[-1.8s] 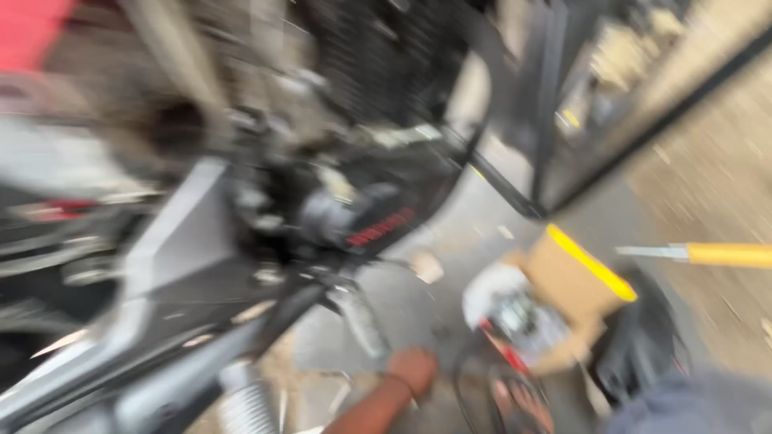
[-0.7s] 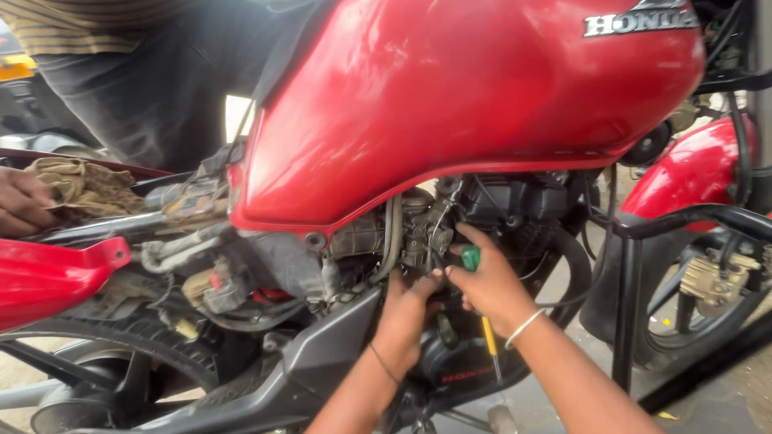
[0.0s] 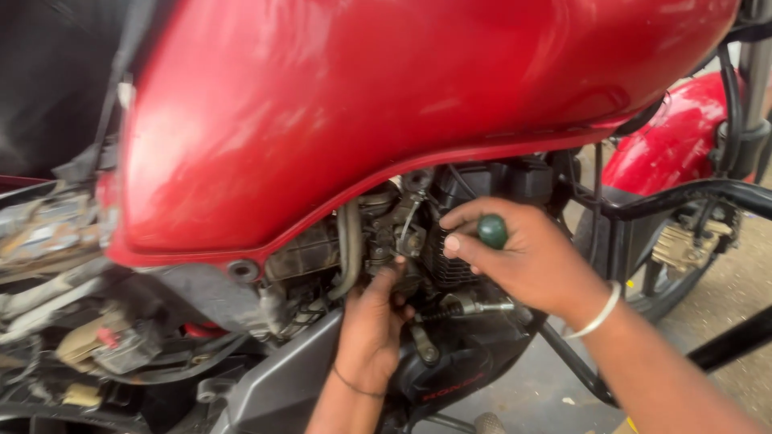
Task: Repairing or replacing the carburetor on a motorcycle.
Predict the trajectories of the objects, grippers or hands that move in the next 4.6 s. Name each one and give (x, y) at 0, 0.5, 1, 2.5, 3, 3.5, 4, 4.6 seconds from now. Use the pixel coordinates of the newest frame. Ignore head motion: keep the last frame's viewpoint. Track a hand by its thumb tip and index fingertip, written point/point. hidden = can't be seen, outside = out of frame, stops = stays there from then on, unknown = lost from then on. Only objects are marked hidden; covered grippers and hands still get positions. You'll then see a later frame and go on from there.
green-handled screwdriver with yellow shaft: (495, 234) (540, 379) (561, 370) (673, 416) (619, 367) (591, 335) (576, 327) (503, 293)
left hand: (396, 267)/(395, 261) (396, 250)/(409, 249) (401, 247)/(410, 258) (492, 297)/(451, 243) (492, 316)/(468, 273) (445, 246)/(402, 222) (408, 247)/(393, 222) (445, 266)/(429, 259)
right hand: (455, 245)/(447, 232) (508, 401)/(496, 382) (540, 398)/(555, 372) outside/(618, 394) (633, 413)/(629, 374) (619, 372)/(629, 346) (594, 369)/(608, 346) (515, 328)/(516, 297)

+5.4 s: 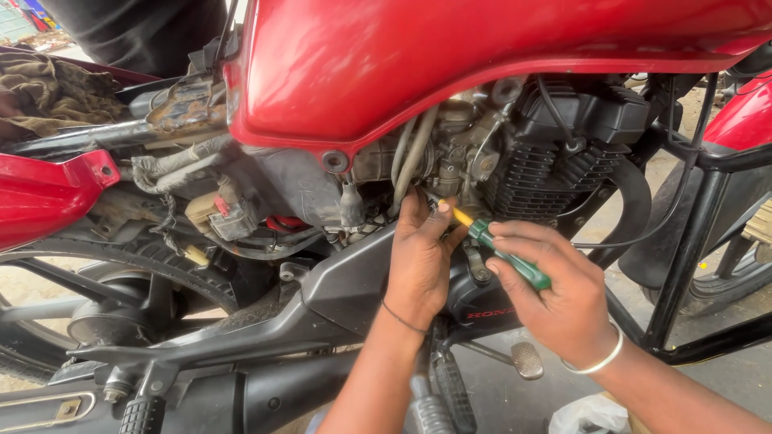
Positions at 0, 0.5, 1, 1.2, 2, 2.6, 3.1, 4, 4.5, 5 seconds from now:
green-handled screwdriver with yellow shaft: (485, 234) (489, 231) (492, 226) (488, 227) (485, 233) (494, 229) (488, 236) (500, 226) (500, 231) (502, 236)
left hand: (445, 205)/(436, 177) (454, 205)/(444, 179) (449, 208)/(444, 184) (448, 209)/(442, 181) (449, 213)/(442, 184) (451, 212)/(450, 186) (448, 210)/(450, 185) (458, 215)/(444, 190) (459, 216)/(444, 193) (462, 220)/(449, 192)
right hand: (493, 264)/(501, 241) (496, 264)/(505, 240) (512, 250)/(523, 227) (497, 263)/(504, 237) (507, 277)/(506, 265) (506, 270)/(526, 226) (508, 279)/(505, 256) (507, 282)/(518, 236) (513, 275)/(527, 228) (524, 277)/(529, 249)

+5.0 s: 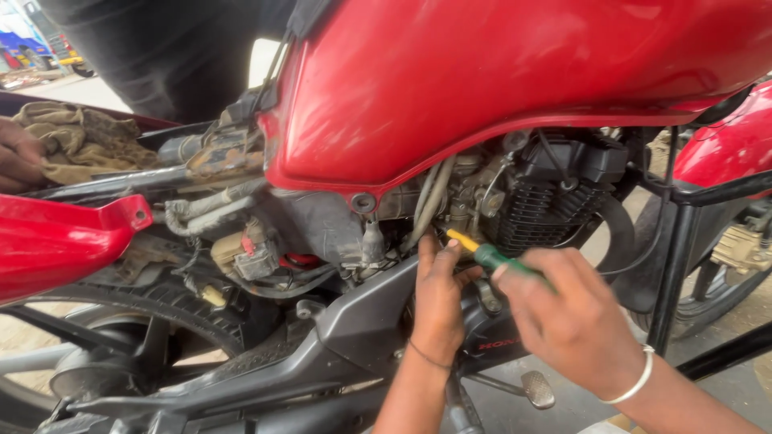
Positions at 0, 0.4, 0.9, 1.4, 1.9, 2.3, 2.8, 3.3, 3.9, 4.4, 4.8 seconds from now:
green-handled screwdriver with yellow shaft: (491, 257) (495, 255) (487, 259) (499, 252) (498, 257) (495, 251) (496, 258) (494, 262) (496, 273) (510, 255) (505, 268)
left hand: (453, 245)/(438, 220) (451, 244)/(438, 223) (430, 244)/(438, 218) (398, 239)/(432, 211) (395, 239)/(429, 222) (397, 241)/(430, 219) (394, 243)/(431, 218) (384, 247)/(434, 217) (400, 248)/(435, 232) stops
right hand: (513, 292)/(516, 266) (515, 293)/(513, 271) (499, 303)/(495, 281) (506, 297)/(522, 251) (508, 301)/(522, 255) (507, 296)/(518, 255) (510, 297)/(524, 255) (513, 296)/(516, 277) (508, 302)/(521, 274) (526, 278)/(540, 257) (514, 285)/(519, 261)

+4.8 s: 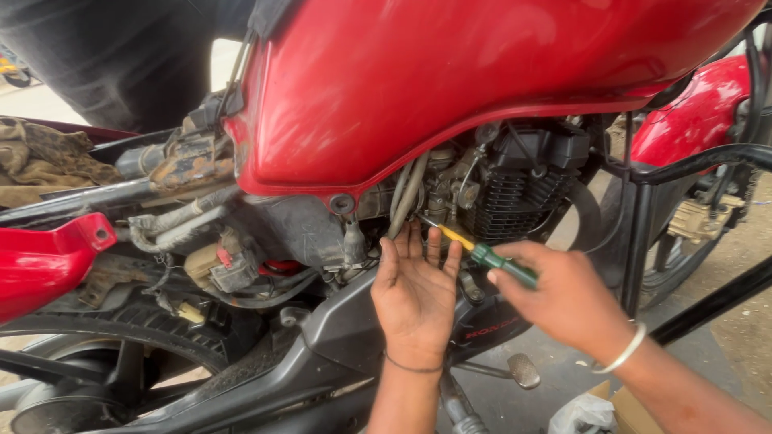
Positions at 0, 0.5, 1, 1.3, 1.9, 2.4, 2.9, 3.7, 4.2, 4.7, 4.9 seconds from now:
green-handled screwdriver with yellow shaft: (484, 254) (498, 218) (491, 234) (470, 251) (491, 253) (493, 253) (479, 234) (469, 225) (476, 223) (486, 196) (491, 192)
left hand: (382, 239)/(406, 222) (382, 240)/(409, 218) (386, 239)/(415, 221) (386, 249)/(412, 224) (393, 252)/(422, 232) (437, 248)/(406, 226) (389, 229)/(423, 220) (389, 227)/(418, 210) (363, 219)/(408, 204) (366, 217)/(400, 192) (380, 218)/(401, 193)
right hand: (494, 271)/(497, 246) (493, 230)/(490, 208) (482, 248)/(479, 225) (461, 260)/(465, 242) (493, 271)/(489, 233) (491, 267)/(492, 239) (477, 244)/(471, 230) (473, 239)/(462, 209) (475, 235)/(466, 205) (485, 209)/(467, 188) (489, 206)/(467, 184)

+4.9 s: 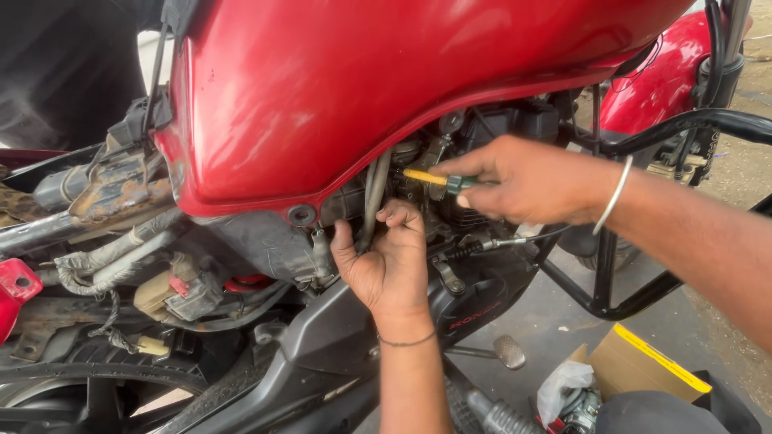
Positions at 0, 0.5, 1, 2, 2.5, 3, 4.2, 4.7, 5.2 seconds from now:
green-handled screwdriver with yellow shaft: (456, 183) (428, 197) (423, 181) (443, 209) (474, 171) (438, 168) (474, 260) (491, 231) (494, 219)
left hand: (334, 224)/(357, 191) (332, 233)/(355, 197) (342, 230)/(357, 204) (313, 235)/(333, 198) (317, 243)/(324, 208) (332, 245)/(330, 210) (446, 247)/(405, 230) (457, 244)/(404, 221) (439, 194)/(378, 164)
right hand: (454, 200)/(429, 175) (427, 212)/(412, 185) (432, 190)/(407, 168) (442, 230)/(431, 195) (480, 189)/(468, 163) (451, 190)/(425, 157) (469, 272)/(460, 235) (491, 250)/(473, 215) (492, 236)/(470, 202)

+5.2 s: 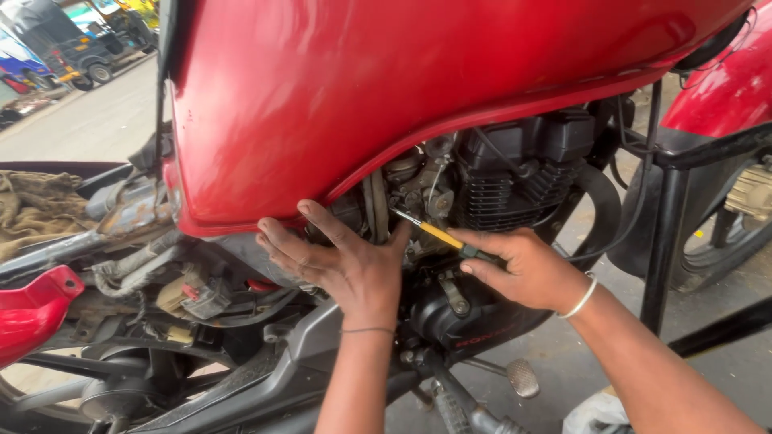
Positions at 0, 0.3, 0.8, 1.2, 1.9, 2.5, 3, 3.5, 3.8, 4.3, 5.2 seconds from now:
green-handled screwdriver with yellow shaft: (469, 251) (469, 247) (465, 235) (471, 237) (387, 282) (392, 311) (393, 302) (385, 305) (381, 302) (354, 295) (490, 279)
left hand: (410, 220)/(299, 206) (397, 218)/(336, 188) (394, 209)/(330, 189) (392, 216)/(336, 197) (393, 235)/(343, 210) (429, 322)/(425, 305) (401, 256)/(434, 245) (405, 256)/(430, 247) (387, 236)/(420, 237) (413, 231)/(438, 255) (418, 244)/(416, 227)
right hand: (464, 270)/(445, 230) (464, 266)/(443, 228) (467, 258)/(441, 222) (465, 262)/(437, 228) (367, 297)/(384, 253) (354, 282)/(363, 294) (371, 265)/(386, 254) (367, 267)/(380, 277) (365, 255)/(378, 249) (362, 255)/(359, 264) (481, 288)/(470, 273)

